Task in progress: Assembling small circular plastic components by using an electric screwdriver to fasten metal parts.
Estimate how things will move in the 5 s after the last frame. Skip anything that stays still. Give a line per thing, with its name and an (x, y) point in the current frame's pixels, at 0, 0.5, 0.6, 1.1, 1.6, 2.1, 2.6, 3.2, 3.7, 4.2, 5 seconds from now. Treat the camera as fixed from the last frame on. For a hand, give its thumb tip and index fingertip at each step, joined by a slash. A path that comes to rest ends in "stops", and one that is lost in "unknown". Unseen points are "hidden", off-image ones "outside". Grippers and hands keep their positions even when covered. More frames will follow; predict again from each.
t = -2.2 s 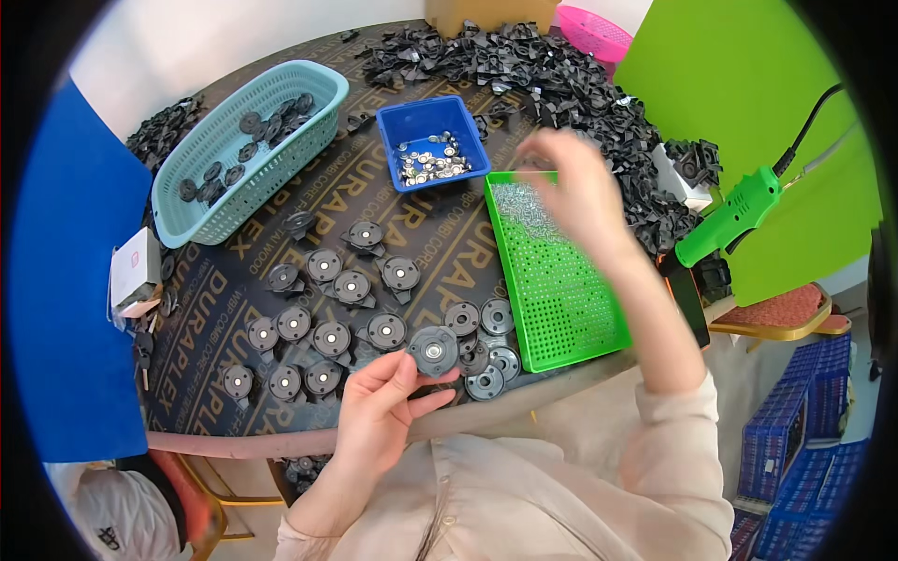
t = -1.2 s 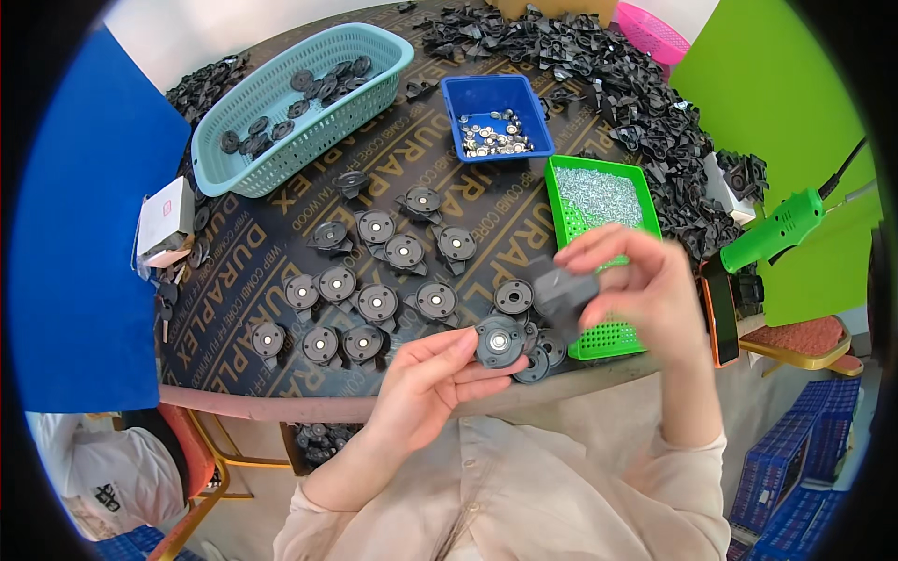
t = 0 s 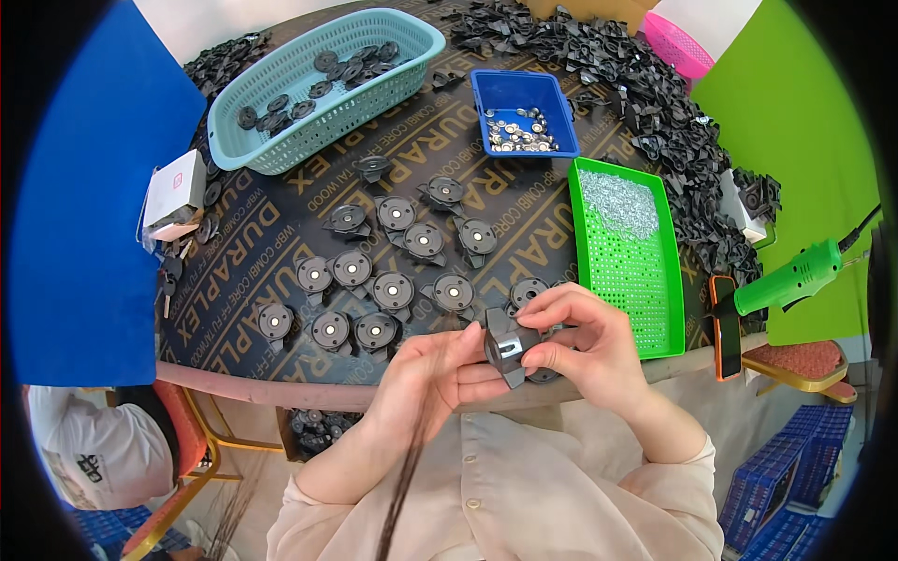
round black plastic disc: (494, 346) hidden hidden hidden (275, 260) stops
round black plastic disc: (529, 293) (529, 293) (529, 293) (529, 293) (523, 280) (518, 312) (511, 318) (509, 318) (524, 324) (514, 327) (500, 235)
black plastic winged housing: (509, 346) hidden hidden hidden (277, 270) stops
black plastic winged housing: hidden hidden hidden hidden hidden hidden hidden (614, 177) (579, 300) (528, 327) (505, 243)
left hand: (469, 325)/(505, 331) (264, 278)/(274, 244) (265, 282)/(278, 250) (344, 298)/(375, 254) (513, 284)/(518, 275) (484, 287)/(510, 292) (481, 312)/(493, 306) (477, 320)/(490, 319) (486, 322)/(500, 324) (490, 324)/(507, 329) (496, 207)/(495, 206)
right hand: (523, 361)/(526, 328) (546, 135)/(542, 115) (530, 142)/(523, 118) (517, 141)/(518, 136) (546, 141)/(550, 141) (525, 308)/(527, 294) (645, 135)/(646, 125) (633, 184)/(622, 155) (596, 317)/(608, 289) (548, 343)/(552, 327) (511, 143)/(503, 121)

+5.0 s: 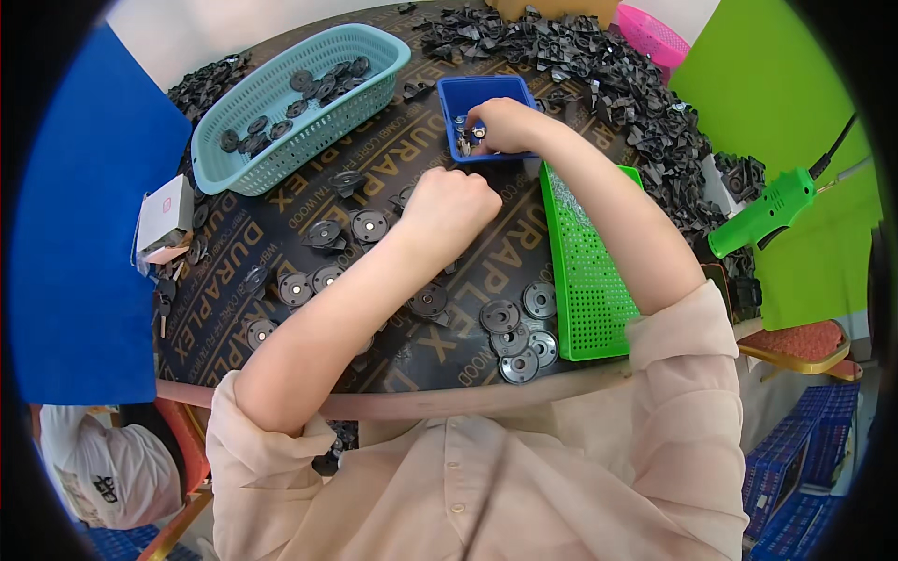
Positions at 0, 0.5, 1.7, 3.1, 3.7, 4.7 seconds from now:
round black plastic disc: (463, 234) (456, 196) stops
round black plastic disc: (500, 317) hidden (481, 301) (484, 327) (477, 329) (476, 340)
black plastic winged housing: (468, 243) (457, 208) stops
small silver metal insert: hidden hidden (478, 293) (484, 327) hidden hidden
left hand: (466, 213)/(466, 212) (489, 325)/(509, 297) (455, 298)/(467, 286) (449, 323)/(468, 320) (455, 328)/(479, 330) (455, 338)/(472, 340)
right hand: (482, 148)/(473, 127) (488, 128)/(483, 121) (487, 297)/(488, 286) (650, 165)/(655, 154) (522, 349)/(509, 323) (524, 359)/(509, 337)

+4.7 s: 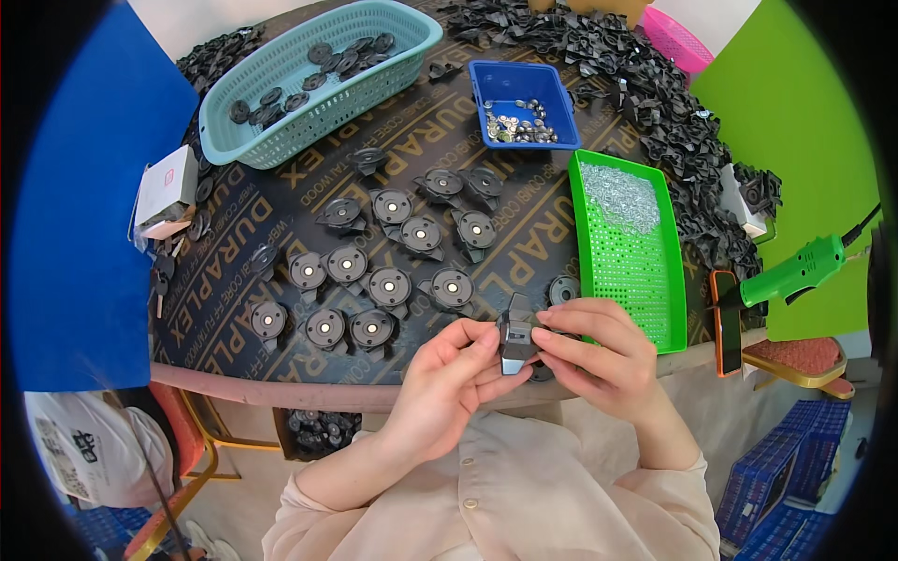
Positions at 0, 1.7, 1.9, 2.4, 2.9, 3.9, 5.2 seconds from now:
round black plastic disc: (505, 334) (500, 352) (499, 349) (502, 352) (507, 369) hidden (299, 211)
round black plastic disc: (534, 337) (534, 337) (534, 337) (534, 337) (534, 337) (534, 337) (495, 311)
black plastic winged housing: (518, 334) (513, 352) (513, 349) (514, 352) (517, 365) hidden (306, 220)
left hand: (484, 331)/(500, 333) (484, 345)/(497, 350) (481, 346)/(496, 353) (481, 349)/(494, 357) (493, 376)/(499, 365) (358, 270)/(372, 246) (480, 320)/(500, 303)
right hand: (551, 355)/(543, 332) (546, 367)/(540, 346) (544, 366)/(539, 346) (547, 364)/(536, 347) (535, 385)/(534, 371) (512, 137)/(509, 126) (545, 235)/(549, 224)

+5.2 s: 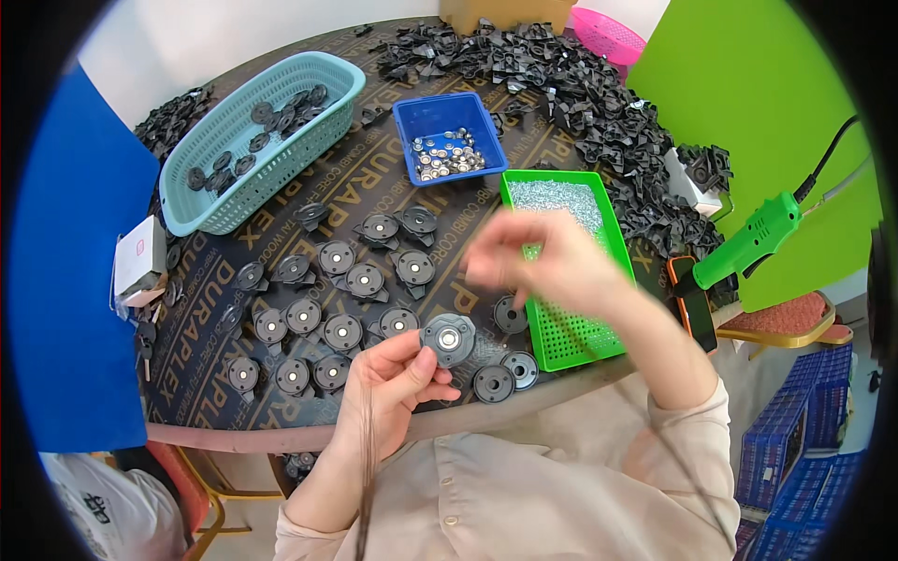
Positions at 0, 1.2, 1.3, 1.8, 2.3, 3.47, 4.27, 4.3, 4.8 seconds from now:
round black plastic disc: (448, 339) (478, 354) (478, 355) (484, 354) (478, 363) (388, 370) stops
round black plastic disc: (492, 383) (492, 383) (492, 383) (492, 383) hidden (498, 382) (448, 325) stops
black plastic winged housing: hidden (507, 330) (502, 334) (521, 338) (495, 363) (392, 382) stops
small silver metal insert: (449, 338) (477, 354) (477, 355) (483, 354) hidden hidden hidden hidden hidden
left hand: (429, 350)/(448, 332) (448, 354)/(475, 336) (451, 355)/(477, 337) (453, 358)/(479, 339) (450, 360)/(486, 349) (493, 414)/(496, 380) (409, 318)/(445, 323) (409, 317)/(446, 321) (424, 336)/(450, 326)
right hand: (480, 263)/(485, 251) (519, 351)/(514, 301) (517, 355)/(509, 307) (529, 361)/(524, 318) (521, 367)/(507, 336) (444, 159)/(450, 149) (451, 204)/(452, 197) (449, 238)/(450, 229) (486, 241)/(486, 227)

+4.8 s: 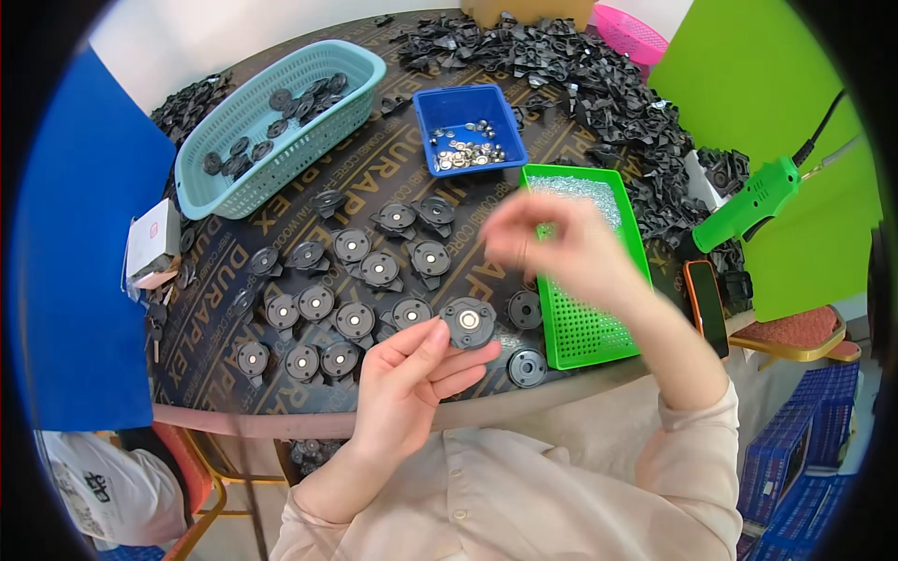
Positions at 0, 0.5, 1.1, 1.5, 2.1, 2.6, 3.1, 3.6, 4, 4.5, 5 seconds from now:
round black plastic disc: (467, 321) (454, 330) (428, 350) (428, 345) (448, 365) (461, 311) (453, 302) stops
round black plastic disc: (526, 367) (526, 367) (526, 367) (526, 367) (526, 367) (526, 367) (535, 366) (458, 334) (473, 342) (463, 365) (446, 362)
black plastic winged housing: hidden hidden (479, 266) (484, 259) (461, 363) (456, 338) (451, 314) stops
small silver metal insert: (467, 320) (454, 329) (431, 348) (433, 343) hidden hidden hidden hidden hidden hidden hidden
small silver metal insert: hidden hidden hidden hidden hidden hidden hidden hidden (473, 343) (461, 366) (447, 364)
left hand: (436, 328)/(463, 319) (417, 334)/(446, 323) (391, 357)/(426, 343) (396, 353)/(430, 339) (434, 355)/(471, 345) (461, 361)/(474, 327) (528, 385)/(520, 357) (463, 350)/(459, 326) (454, 357)/(414, 297) (442, 351)/(457, 329) (424, 363)/(431, 351)
right hand: (503, 234)/(504, 220) (594, 139)/(600, 129) (495, 295)/(501, 274) (509, 277)/(500, 253) (516, 366)/(484, 353) (470, 159)/(466, 138) (472, 147)/(474, 133) (507, 318)/(504, 304) (491, 357)/(483, 345) (513, 279)/(509, 253) (522, 120)/(512, 102)

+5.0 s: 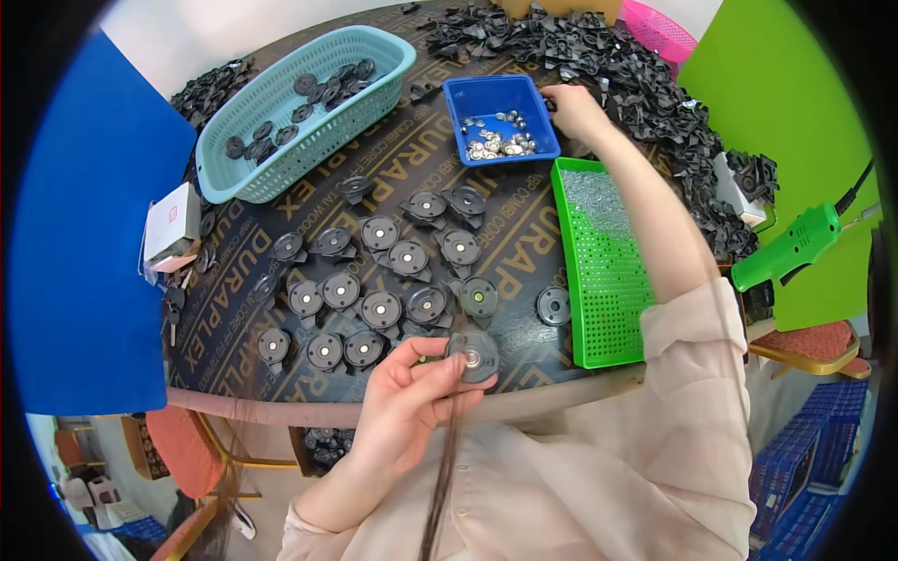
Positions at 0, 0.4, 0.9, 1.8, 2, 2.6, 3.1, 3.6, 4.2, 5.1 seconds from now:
round black plastic disc: (471, 356) (500, 351) (513, 350) (513, 362) (480, 370) (497, 289) (505, 241) stops
round black plastic disc: (554, 304) (554, 304) (554, 304) (554, 304) (554, 304) (554, 304) (550, 345) (485, 331) (490, 331) (469, 369)
black plastic winged housing: (550, 104) (616, 134) (590, 302) (524, 357) (490, 361) (500, 294) (505, 254) stops
small silver metal insert: (471, 358) (499, 350) (512, 350) hidden hidden hidden hidden hidden hidden hidden
small silver metal insert: hidden hidden hidden hidden hidden hidden hidden (523, 117) (492, 330) (471, 369)
left hand: (448, 356)/(455, 345) (462, 342)/(485, 328) (477, 342)/(502, 331) (501, 365)/(502, 350) (511, 361)/(519, 335) (527, 293)/(532, 268) (540, 367)/(548, 348) (448, 317)/(465, 330) (472, 342)/(485, 315) (449, 358)/(472, 354)
right hand: (548, 113)/(538, 94) (620, 152)/(604, 125) (599, 319)/(593, 253) (542, 375)/(542, 336) (557, 229)/(552, 188) (489, 140)/(492, 132) (501, 117)/(500, 113) (530, 117)/(529, 119) (502, 329)/(493, 312) (599, 126)/(591, 107)

